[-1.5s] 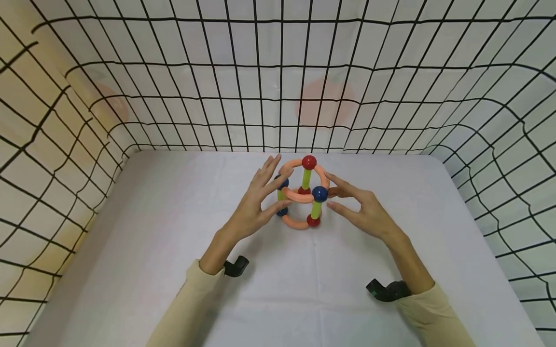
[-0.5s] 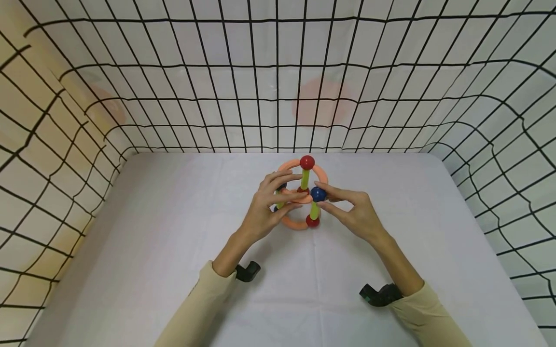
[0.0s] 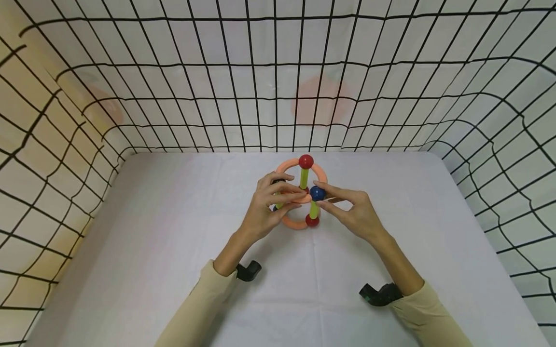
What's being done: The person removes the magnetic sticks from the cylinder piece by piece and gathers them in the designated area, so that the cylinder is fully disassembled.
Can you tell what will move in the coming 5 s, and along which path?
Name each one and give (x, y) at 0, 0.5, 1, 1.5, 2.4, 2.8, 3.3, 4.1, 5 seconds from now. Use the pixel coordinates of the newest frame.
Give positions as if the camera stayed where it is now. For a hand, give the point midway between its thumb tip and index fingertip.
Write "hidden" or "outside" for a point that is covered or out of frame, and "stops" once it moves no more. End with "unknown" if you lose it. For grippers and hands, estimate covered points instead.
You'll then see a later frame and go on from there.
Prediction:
curved orange magnetic stick: (297, 198) (297, 197) (297, 198) (296, 198) (292, 200) (287, 200) stops
left hand: (307, 201) (307, 201) (305, 201) (302, 200) (302, 204) (299, 201) (297, 199) (287, 190) (282, 182)

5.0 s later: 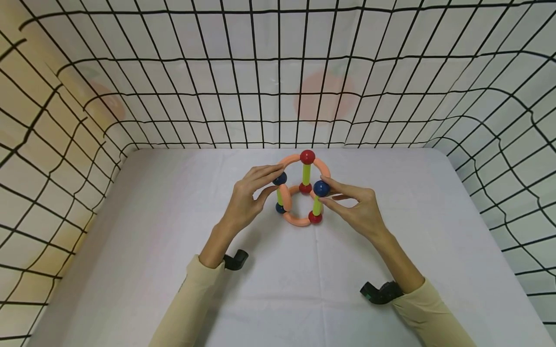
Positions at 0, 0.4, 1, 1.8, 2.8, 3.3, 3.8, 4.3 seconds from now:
curved orange magnetic stick: (286, 197) (286, 197) (286, 197) (286, 197) (288, 199) (293, 202) (295, 203) (301, 206)
curved orange magnetic stick: (288, 159) (289, 159) (289, 160) (289, 160) (285, 162) (280, 166) (277, 170) (275, 178)
blue magnetic ball: (280, 178) (280, 178) (280, 178) (280, 178) (279, 181) (280, 185) (280, 190) (285, 196)
left hand: (284, 179) (284, 179) (283, 179) (282, 201) (286, 207) (287, 210) (288, 212) (292, 217)
right hand: (327, 192) (327, 192) (328, 192) (327, 209) (321, 218) (325, 212) (324, 210) (325, 206)

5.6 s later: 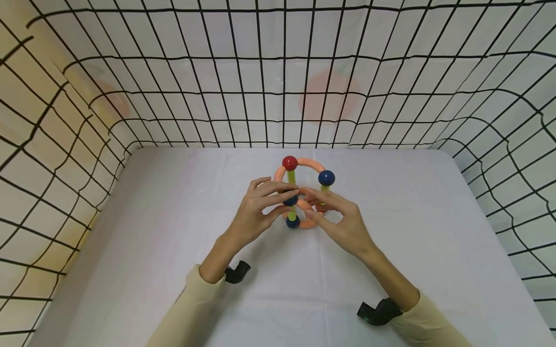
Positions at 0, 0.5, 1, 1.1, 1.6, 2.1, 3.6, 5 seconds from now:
curved orange magnetic stick: (306, 206) (307, 206) (311, 204) (311, 205) (314, 205) (315, 204) (376, 187) (374, 193)
right hand: (309, 202) (309, 206) (313, 206) (314, 206) (316, 205) (318, 204) (374, 184) (377, 190)

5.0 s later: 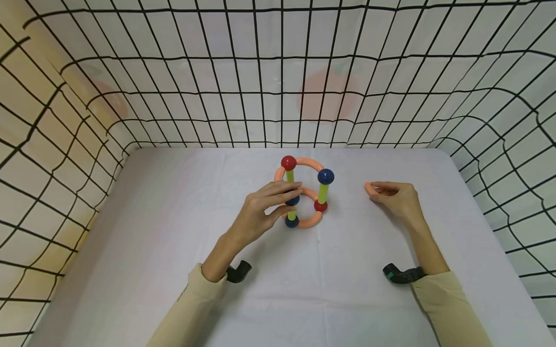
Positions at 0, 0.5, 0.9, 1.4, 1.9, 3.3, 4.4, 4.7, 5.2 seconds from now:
curved orange magnetic stick: (278, 176) (278, 178) (278, 178) (278, 178) (278, 178) (280, 186) (287, 197) (291, 201) (295, 205)
blue magnetic ball: (292, 198) (291, 197) (291, 197) (291, 197) (291, 197) (295, 201) (309, 207) (315, 208) (320, 210)
left hand: (301, 201) (298, 201) (290, 195) (267, 189) (282, 204) (289, 212) (294, 219) (296, 223) (292, 214)
right hand: (375, 189) (375, 189) (375, 186) (351, 196) (319, 220) (318, 221) (325, 221) (329, 218) (333, 211)

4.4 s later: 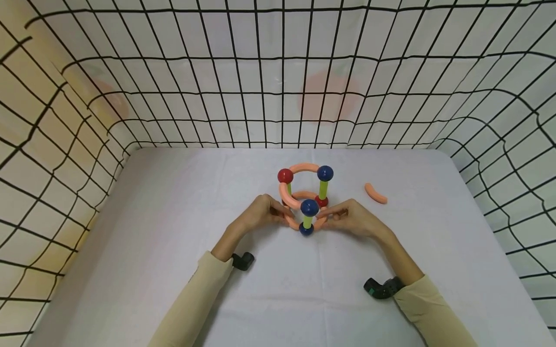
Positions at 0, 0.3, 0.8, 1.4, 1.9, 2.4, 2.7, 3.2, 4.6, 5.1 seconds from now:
curved orange magnetic stick: (288, 198) (292, 202) (295, 205) (296, 207) (296, 206) (295, 205) (295, 204) (293, 202) hidden hidden
blue magnetic ball: (309, 207) (315, 208) (321, 210) (321, 210) (320, 210) (319, 208) stops
left hand: (294, 220) (296, 223) (292, 215) (300, 206) (307, 206) (304, 204) (306, 205) (304, 203) (296, 191) (295, 191)
right hand: (325, 221) (330, 218) (333, 212) (330, 206) (322, 211) stops

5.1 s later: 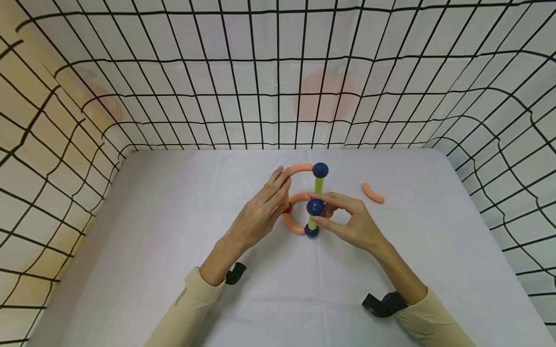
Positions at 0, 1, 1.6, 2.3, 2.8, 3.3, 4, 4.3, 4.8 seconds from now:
blue magnetic ball: (315, 206) (316, 206) (317, 206) (317, 206) (318, 207) (320, 204) (345, 169) (341, 154) (334, 148)
left hand: (292, 193) (290, 192) (300, 199) (313, 213) (319, 209) (320, 207) (324, 214) stops
right hand: (318, 210) (320, 209) (320, 208) (321, 209) (322, 211) (326, 208) (347, 169) (344, 153) (339, 148)

